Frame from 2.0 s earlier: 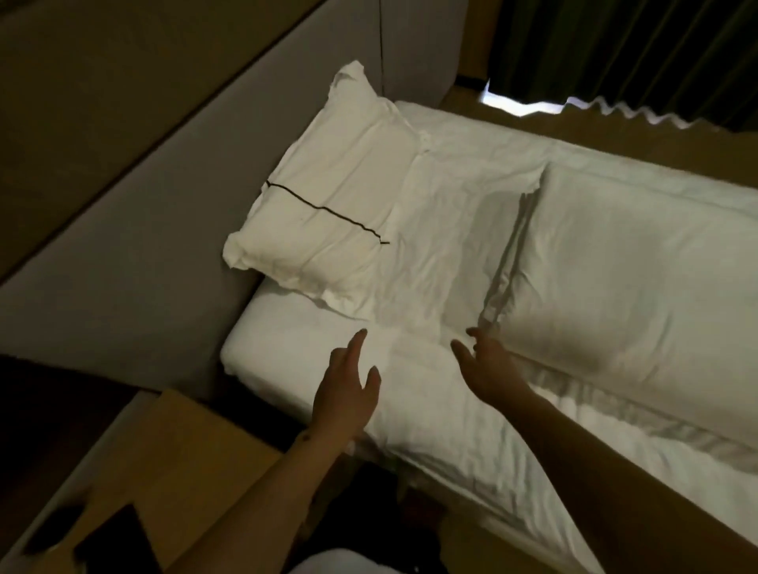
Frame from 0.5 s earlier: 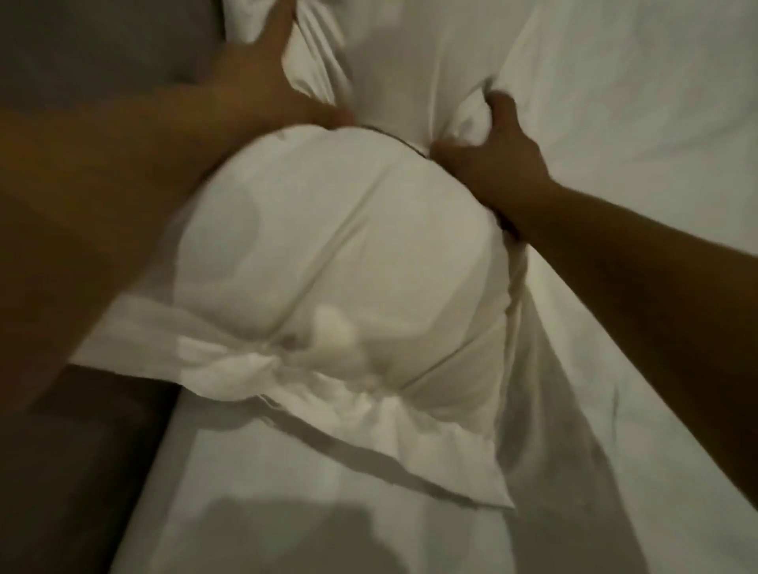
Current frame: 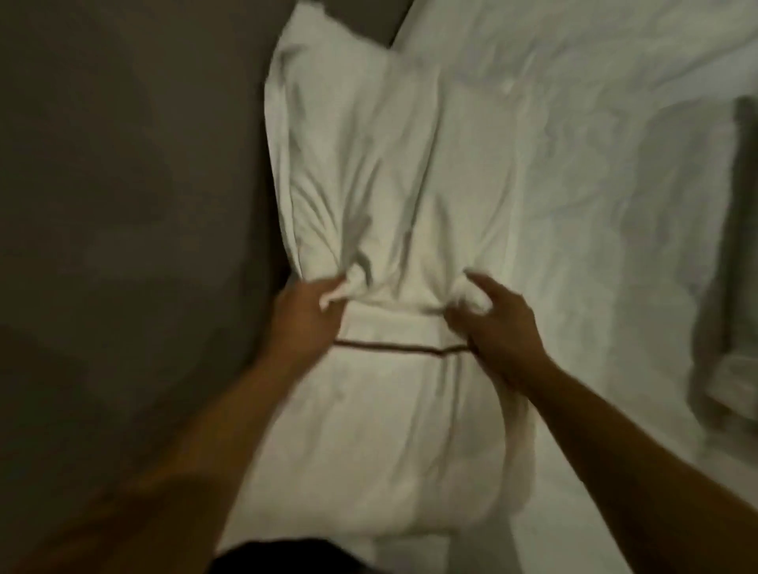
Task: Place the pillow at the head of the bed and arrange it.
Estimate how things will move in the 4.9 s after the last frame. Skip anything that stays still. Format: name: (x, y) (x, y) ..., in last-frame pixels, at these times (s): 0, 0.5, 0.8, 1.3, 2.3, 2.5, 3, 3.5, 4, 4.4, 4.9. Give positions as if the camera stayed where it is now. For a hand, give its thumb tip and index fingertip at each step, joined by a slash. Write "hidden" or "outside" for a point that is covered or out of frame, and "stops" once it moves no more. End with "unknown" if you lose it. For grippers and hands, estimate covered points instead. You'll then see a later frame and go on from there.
white pillow with dark stripe: (397, 325) outside hidden hidden hidden hidden outside outside stops
left hand: (346, 299)/(344, 285) outside unknown

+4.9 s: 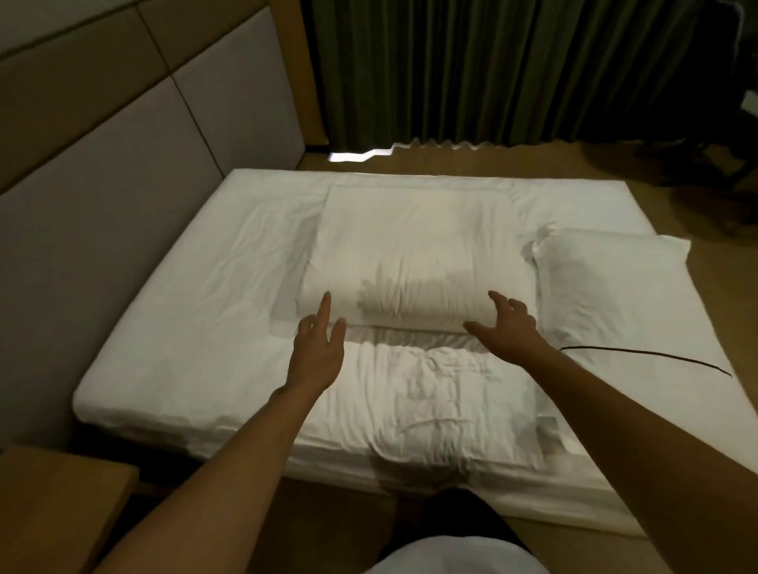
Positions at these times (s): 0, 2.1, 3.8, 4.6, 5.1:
folded white duvet: (417, 258) hidden hidden (190, 303) (190, 303)

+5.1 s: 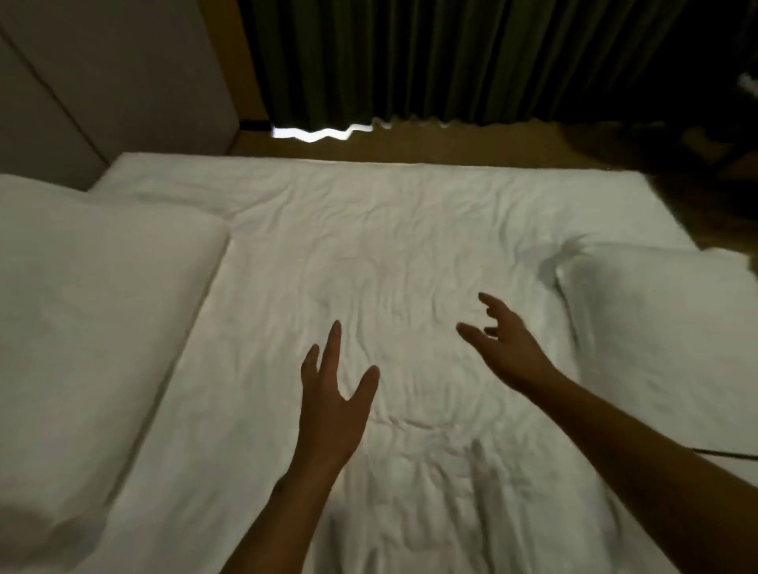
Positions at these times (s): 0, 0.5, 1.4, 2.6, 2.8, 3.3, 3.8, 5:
white pillow with dark stripe: (687, 402) (687, 402) (687, 402) (757, 434) outside hidden hidden hidden
left hand: (378, 367)/(340, 317) (667, 376)/(642, 315) (728, 412)/(667, 358) (716, 387)/(674, 336) outside/(711, 324) unknown
right hand: (458, 324)/(480, 293) outside outside outside outside unknown

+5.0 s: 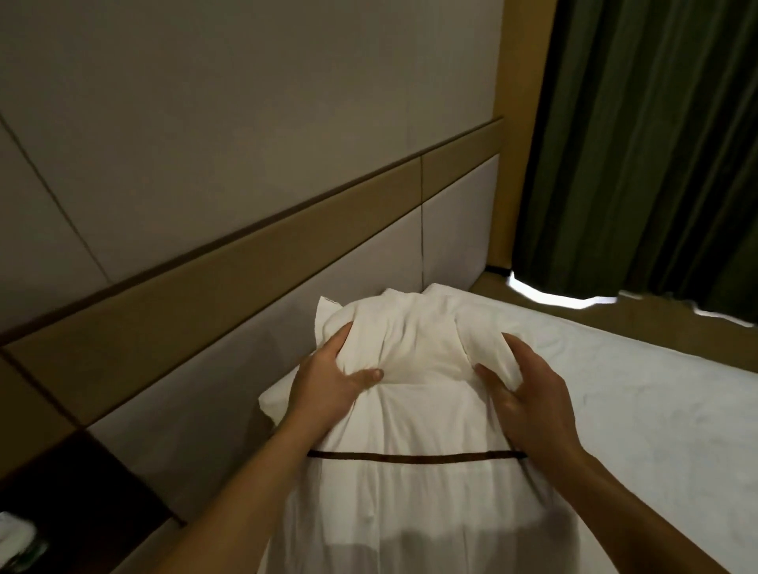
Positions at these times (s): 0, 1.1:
white pillow with dark stripe: (420, 438) (342, 318)
left hand: (386, 370)/(352, 322) (348, 292)/(348, 267)
right hand: (479, 364)/(498, 334) (388, 300)/(402, 287)

